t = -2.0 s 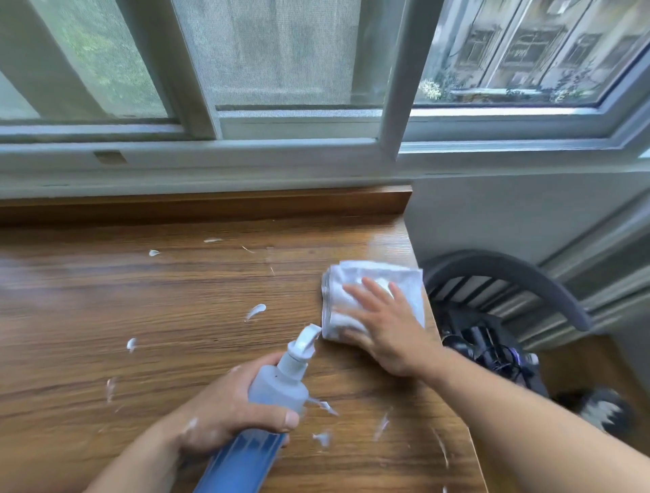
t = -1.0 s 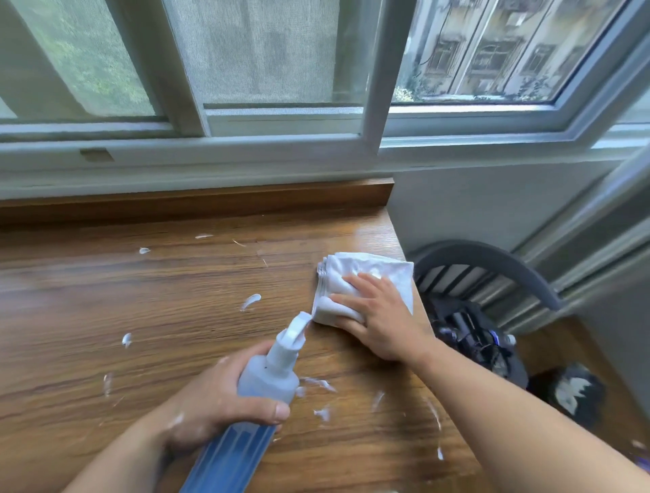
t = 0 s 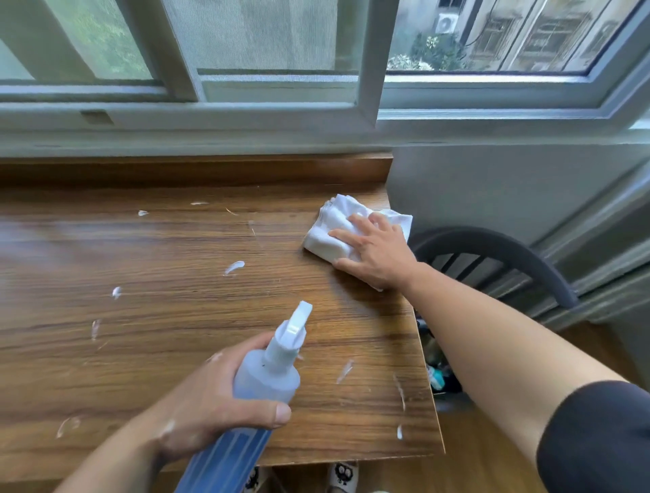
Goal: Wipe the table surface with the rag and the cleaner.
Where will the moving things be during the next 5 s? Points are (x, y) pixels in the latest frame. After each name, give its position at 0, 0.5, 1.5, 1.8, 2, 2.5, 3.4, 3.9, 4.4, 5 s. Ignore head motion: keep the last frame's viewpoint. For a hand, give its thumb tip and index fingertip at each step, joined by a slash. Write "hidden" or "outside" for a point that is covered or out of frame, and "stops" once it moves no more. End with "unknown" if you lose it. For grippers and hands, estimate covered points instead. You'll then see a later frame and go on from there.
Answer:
spray bottle of blue cleaner: (247, 417) (249, 480) (211, 480) (186, 482) (181, 485) (178, 468) outside (93, 478) (79, 477) (43, 470)
white rag: (355, 239) (379, 334) (384, 396) (359, 318) (348, 278) (354, 365) (367, 375) (285, 326) (291, 300) (274, 311)
left hand: (288, 417)/(303, 342) outside/(317, 416) (263, 492)/(293, 391) (232, 492)/(265, 395) (231, 484)/(264, 388) (224, 468)/(255, 378) outside/(210, 428) (134, 459)/(173, 400) (126, 457)/(168, 392) (82, 456)/(134, 403)
right hand: (335, 260)/(333, 234) (363, 360)/(358, 327) (370, 418)/(377, 380) (333, 320)/(341, 300) (324, 277)/(332, 265) (324, 369)/(335, 343) (339, 385)/(352, 356) (255, 336)/(267, 313) (266, 310)/(277, 291) (245, 311)/(261, 291)

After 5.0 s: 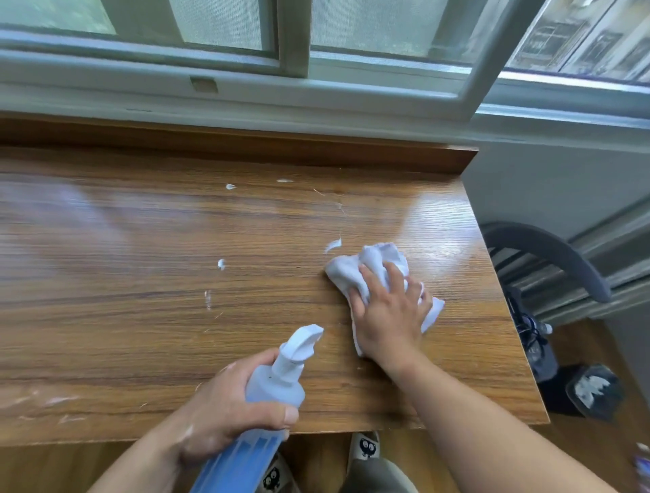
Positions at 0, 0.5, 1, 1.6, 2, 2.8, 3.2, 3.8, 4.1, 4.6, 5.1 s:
spray bottle of blue cleaner: (254, 427) (231, 439) (196, 445) (145, 470) (167, 443) (262, 288) (268, 258) (226, 280) (223, 268) (247, 242) (234, 226)
white rag: (382, 292) (378, 309) (333, 264) (333, 365) (345, 279) (353, 295) (350, 195) (362, 275) (359, 299) (358, 278) (355, 219)
left hand: (297, 414)/(308, 370) (272, 436)/(291, 385) (239, 421)/(258, 371) (191, 458)/(223, 382) (222, 413)/(244, 351) (306, 263)/(304, 255) (305, 236)/(310, 230) (270, 268)/(271, 227) (272, 267)/(272, 204) (295, 219)/(289, 216) (274, 184)/(272, 187)
right hand: (355, 290)/(364, 272) (352, 319)/(359, 299) (308, 264)/(316, 251) (304, 376)/(312, 351) (317, 276)/(327, 263) (322, 304)/(331, 282) (329, 192)/(333, 184) (337, 282)/(345, 267) (332, 303)/(342, 288) (331, 288)/(338, 269) (333, 217)/(339, 206)

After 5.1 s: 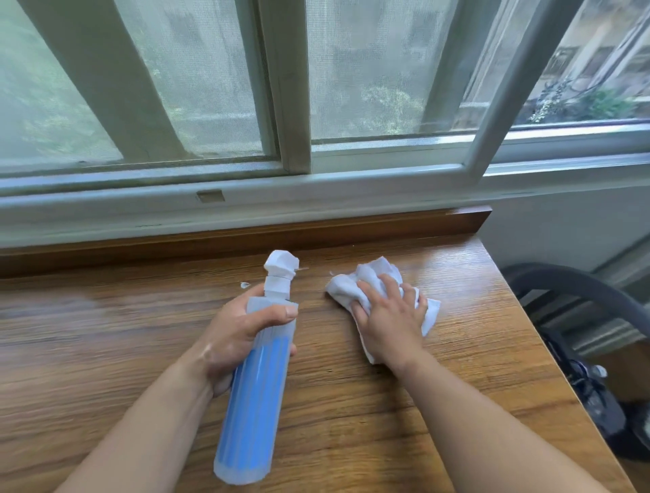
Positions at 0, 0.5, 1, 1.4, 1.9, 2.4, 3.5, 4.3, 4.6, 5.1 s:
spray bottle of blue cleaner: (261, 367) (204, 391) (205, 391) (215, 412) (227, 453) (265, 459) (257, 465) (197, 451) (191, 449) (187, 446)
white rag: (379, 302) (358, 329) (314, 287) (350, 369) (351, 328) (351, 328) (351, 328) (351, 328) (351, 328) (345, 323)
left hand: (300, 316)/(294, 305) (232, 363)/(241, 333) (235, 366)/(242, 331) (251, 375)/(259, 340) (246, 428)/(267, 368) (299, 443)/(300, 387) (295, 443)/(294, 343) (246, 402)/(238, 371) (235, 404)/(234, 367) (233, 396)/(231, 367)
right hand: (355, 304)/(359, 289) (334, 340)/(342, 315) (292, 291)/(293, 274) (326, 392)/(327, 359) (292, 370)/(290, 329) (276, 383)/(270, 383) (281, 347)/(305, 305) (340, 335)/(356, 296) (336, 336)/(350, 295) (315, 341)/(323, 299)

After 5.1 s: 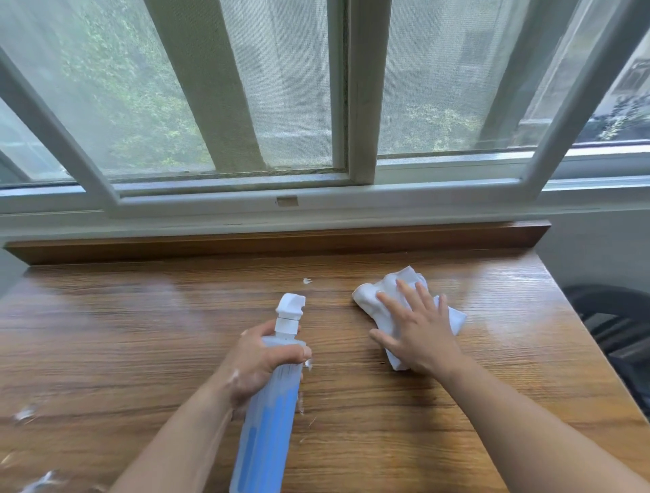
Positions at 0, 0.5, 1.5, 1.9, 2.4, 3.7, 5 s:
spray bottle of blue cleaner: (274, 395) (264, 392) (244, 379) (237, 385) (230, 375) outside outside
white rag: (404, 313) (404, 313) (338, 322) (319, 292) (303, 295) (407, 425) (397, 477)
left hand: (313, 359)/(306, 340) (302, 357)/(293, 344) (279, 349)/(278, 336) (271, 354)/(265, 345) (266, 344)/(262, 331) (264, 458)/(267, 425) outside/(272, 408)
right hand: (372, 333)/(379, 297) (373, 328)/(379, 293) (322, 335)/(322, 317) (309, 299)/(306, 283) (293, 309)/(285, 293) (384, 418)/(388, 389) (245, 462)/(255, 424)

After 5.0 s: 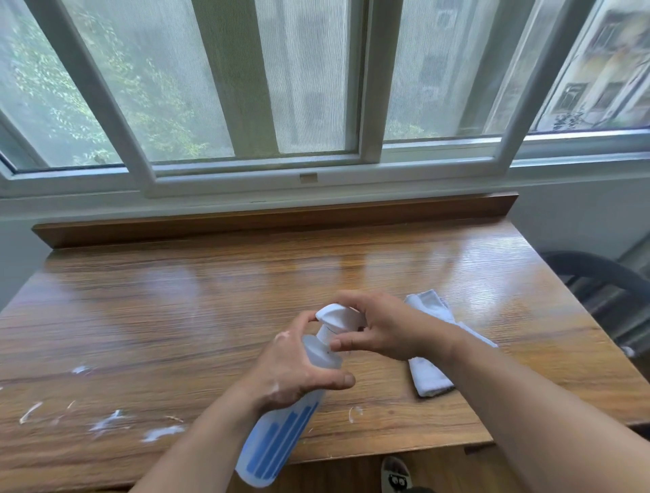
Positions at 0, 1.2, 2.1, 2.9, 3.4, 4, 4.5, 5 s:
spray bottle of blue cleaner: (298, 395) (302, 392) (291, 387) (260, 398) (259, 418) outside outside outside
white rag: (439, 337) (433, 335) (427, 339) (366, 361) (342, 295) (427, 375) (458, 391) (362, 409)
left hand: (356, 381)/(332, 316) (340, 355)/(328, 350) (331, 360)/(322, 349) (300, 371)/(299, 345) (297, 386)/(297, 359) outside/(347, 449) outside/(343, 476) outside/(268, 481)
right hand: (325, 342)/(325, 321) (410, 347)/(409, 321) (398, 352)/(398, 330) (346, 384)/(337, 362) (321, 299)/(320, 283) (400, 382)/(391, 360) (428, 394)/(425, 366) (332, 408)/(344, 380)

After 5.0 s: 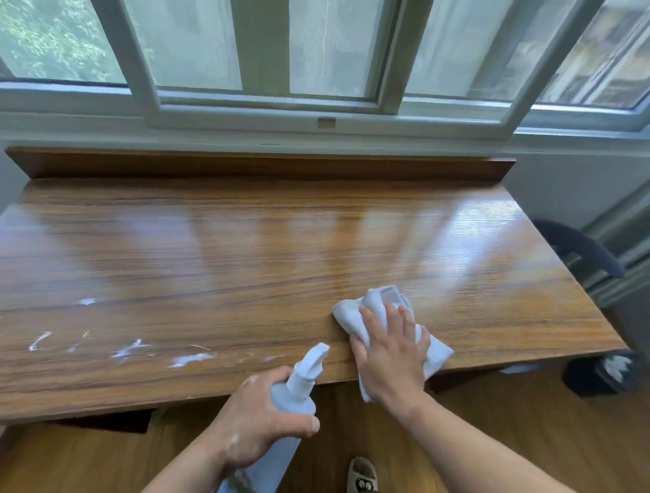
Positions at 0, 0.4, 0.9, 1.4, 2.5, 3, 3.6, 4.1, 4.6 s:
spray bottle of blue cleaner: (272, 435) (261, 402) (266, 399) (258, 398) (220, 412) (148, 450) (108, 459) (175, 378) (232, 325)
white rag: (388, 335) (343, 300) (428, 316) (334, 312) (360, 329) (338, 337) (270, 306) (283, 305) (283, 305)
left hand: (320, 425)/(315, 390) (302, 391)/(296, 350) (307, 388)/(301, 340) (298, 386)/(296, 341) (264, 390)/(260, 367) (194, 422)/(201, 389) (155, 451)/(173, 374) (236, 360)/(198, 302) (261, 310)/(237, 269)
right hand: (356, 337)/(363, 316) (318, 304)/(318, 281) (398, 308)/(405, 292) (303, 317)/(317, 293) (319, 324)/(340, 304) (298, 334)/(319, 310) (253, 314)/(264, 284) (161, 326)/(205, 279) (236, 268)/(235, 230)

